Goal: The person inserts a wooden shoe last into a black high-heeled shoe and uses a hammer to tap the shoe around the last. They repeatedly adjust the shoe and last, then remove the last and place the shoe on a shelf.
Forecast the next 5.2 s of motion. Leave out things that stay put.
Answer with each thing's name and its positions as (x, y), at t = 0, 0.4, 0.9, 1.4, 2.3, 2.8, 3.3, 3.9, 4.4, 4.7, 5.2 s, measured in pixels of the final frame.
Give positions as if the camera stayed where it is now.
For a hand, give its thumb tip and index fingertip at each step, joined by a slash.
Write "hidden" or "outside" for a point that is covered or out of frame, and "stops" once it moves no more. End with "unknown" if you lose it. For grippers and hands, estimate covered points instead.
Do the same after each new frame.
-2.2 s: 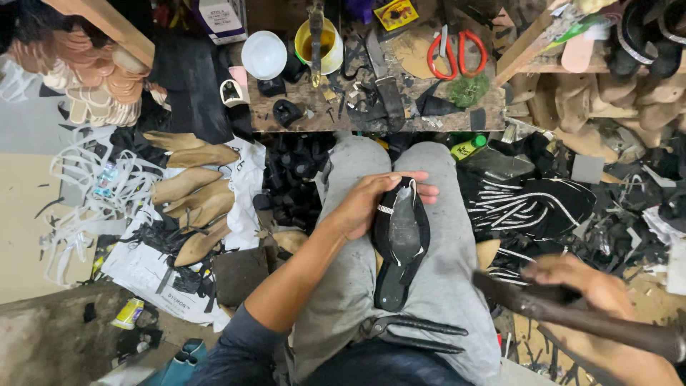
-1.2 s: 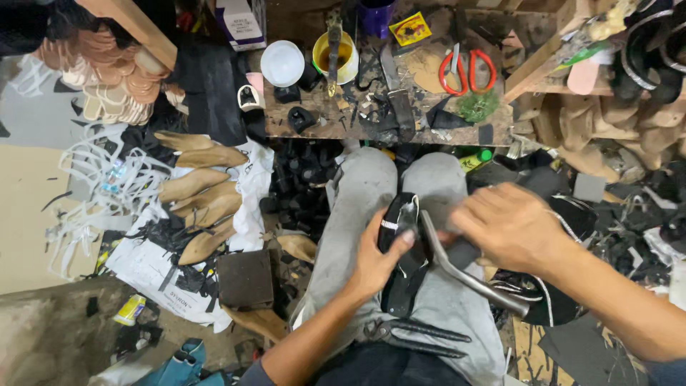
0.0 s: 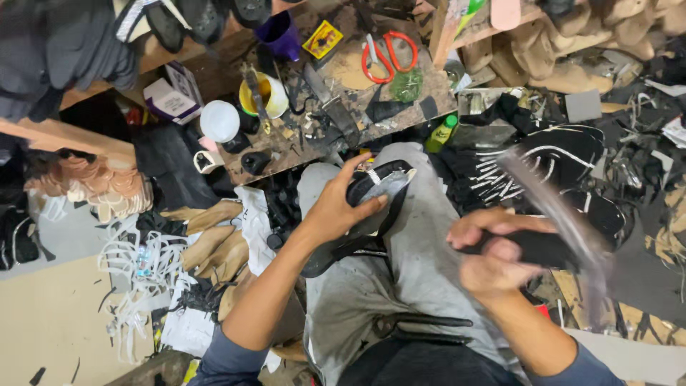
black rhinestone-trimmed shoe on a wooden last: (362, 217) (356, 217) (362, 217) (363, 216) (359, 217) (346, 206) (336, 161) (320, 171) (315, 171) (354, 180) (361, 190)
cobbler's hammer with black handle: (541, 234) (442, 204) (467, 203) (449, 236) hidden hidden hidden hidden (464, 342) stops
black metal lasting pincers: (421, 327) (421, 327) (421, 327) (421, 327) (421, 327) (421, 327) (385, 319) (411, 274) (325, 152) (375, 209) (371, 203)
left hand: (383, 203)/(369, 156) (384, 199)/(371, 155) (383, 201)/(371, 159) (388, 202)/(368, 159) (278, 160)/(355, 144) (263, 174)/(287, 139) (323, 144)/(312, 129) (297, 154)/(275, 135) (294, 163)/(297, 127) (334, 171)/(345, 137) (339, 180)/(348, 145)
right hand: (472, 224)/(467, 210) (437, 221)/(441, 212) (432, 210)/(438, 198) (447, 255)/(454, 228) (392, 292)/(411, 248) (397, 304)/(386, 263) (398, 329)/(396, 301) (409, 251)/(416, 255) (331, 165)/(346, 143) (397, 229)/(384, 217) (382, 212)/(393, 191)

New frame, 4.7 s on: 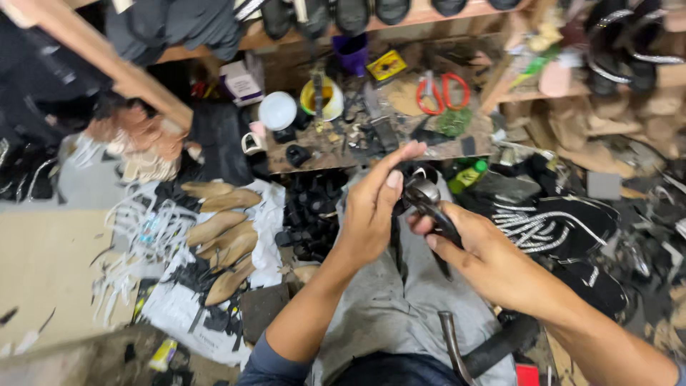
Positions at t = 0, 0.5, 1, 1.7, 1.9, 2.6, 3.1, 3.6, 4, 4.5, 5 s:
black rhinestone-trimmed shoe on a wooden last: (409, 188) (414, 197) (400, 188) (404, 190) (407, 191) (399, 203) (394, 210) (385, 208) (375, 209) (370, 225) (408, 256)
cobbler's hammer with black handle: (482, 354) (482, 354) (482, 354) (482, 354) (482, 354) (482, 354) (482, 354) (482, 354) (482, 354) (461, 354) (539, 306)
black metal lasting pincers: (433, 212) (433, 203) (416, 199) (419, 204) (422, 203) (414, 226) (409, 241) (397, 251) (375, 253) (380, 347) (380, 347)
left hand: (395, 175)/(411, 148) (398, 184)/(412, 155) (392, 177)/(409, 151) (394, 185)/(393, 122) (392, 190)/(395, 127) (393, 206)/(394, 138) (382, 221)/(391, 157) (368, 231)/(376, 170) (362, 231)/(369, 199) (360, 218)/(370, 201) (387, 183)/(425, 217)
right hand: (434, 244)/(424, 230) (424, 224)/(438, 208) (417, 213)/(432, 198) (426, 215)/(430, 205) (459, 234)/(452, 215) (426, 239)/(431, 230) (417, 256)/(418, 246) (384, 272)/(390, 275) (378, 268)/(384, 262) (454, 342)/(442, 308) (522, 323)/(518, 295)

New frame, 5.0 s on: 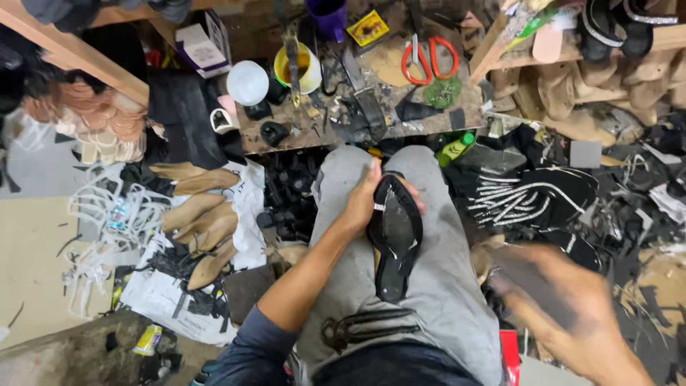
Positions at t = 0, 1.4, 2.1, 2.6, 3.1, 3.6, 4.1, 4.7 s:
black rhinestone-trimmed shoe on a wooden last: (394, 236) (397, 240) (398, 241) (397, 243) (397, 241) (388, 252) (402, 228) (383, 230)
cobbler's hammer with black handle: (531, 289) (471, 204) (426, 233) (464, 272) (489, 265) (454, 286) (427, 337) (427, 337)
left hand: (371, 160)/(411, 195) (371, 165)/(410, 187) (370, 164)/(397, 175) (366, 163)/(408, 190) (365, 162)/(408, 189) (380, 207)/(386, 201) (356, 214)/(388, 169) (291, 160)/(376, 145)
right hand: (509, 300)/(505, 273) (444, 210)/(439, 218) (423, 231)/(427, 216) (450, 253)/(449, 254) (457, 236)/(452, 238) (455, 297)/(454, 272) (454, 246)/(453, 235) (403, 297)/(429, 261)

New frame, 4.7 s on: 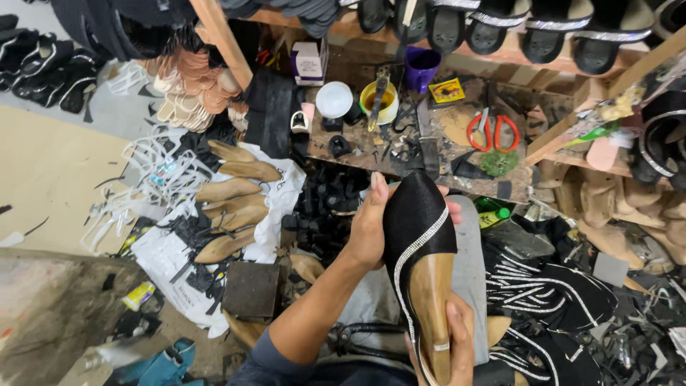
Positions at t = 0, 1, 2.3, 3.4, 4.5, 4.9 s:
black rhinestone-trimmed shoe on a wooden last: (422, 263) (423, 249) (369, 221) (411, 272) (391, 264) (384, 269)
left hand: (375, 174)/(444, 187) (403, 203)/(406, 191) (359, 192)/(360, 192) (398, 232)/(441, 250) (371, 295)/(359, 254) (354, 295)/(347, 256)
right hand: (412, 337)/(452, 308) (414, 309)/(465, 263) (424, 306)/(429, 319) (420, 314)/(427, 311) (403, 296)/(401, 292) (397, 297)/(396, 296)

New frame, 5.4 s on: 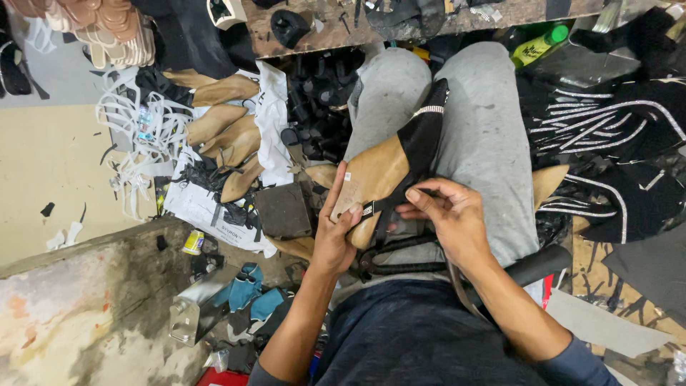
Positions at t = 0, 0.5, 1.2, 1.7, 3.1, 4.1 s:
black rhinestone-trimmed shoe on a wooden last: (392, 164) (389, 162) (427, 157) (438, 135) (433, 127) (422, 146)
left hand: (361, 208)/(346, 161) (356, 210)/(343, 160) (356, 188)/(372, 155) (405, 189)/(377, 150) (404, 159)/(389, 133) (405, 192)/(384, 178)
right hand: (413, 193)/(411, 191) (407, 196)/(409, 190) (430, 184)/(446, 146) (433, 158)/(451, 130) (438, 162)/(443, 154) (432, 185)/(437, 180)

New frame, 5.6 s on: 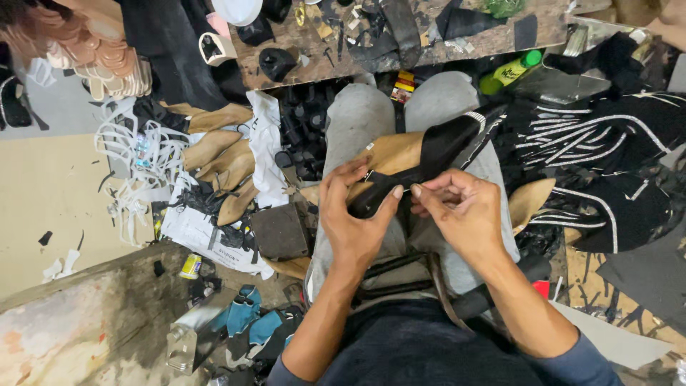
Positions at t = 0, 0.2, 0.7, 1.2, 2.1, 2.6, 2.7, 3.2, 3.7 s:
black rhinestone-trimmed shoe on a wooden last: (418, 159) (420, 155) (425, 151) (416, 151) (415, 124) (422, 121) (422, 122) (427, 125) (427, 127)
cobbler's hammer with black handle: (461, 297) (461, 297) (461, 297) (461, 297) (461, 297) (481, 242) (565, 280) (440, 191) (442, 191)
left hand: (397, 191)/(365, 172) (395, 185)/(366, 167) (368, 166)/(367, 158) (393, 168)/(366, 155) (389, 135)/(353, 122) (398, 135)/(362, 119) (399, 135)/(361, 118) (360, 114)/(355, 122) (373, 126)/(365, 128)
right hand: (417, 188)/(422, 188) (422, 191)/(426, 191) (422, 182)/(428, 184) (419, 174)/(428, 178) (449, 209)/(481, 188) (480, 256)/(495, 224) (481, 264)/(505, 241) (437, 211)/(448, 198) (435, 213)/(442, 201)

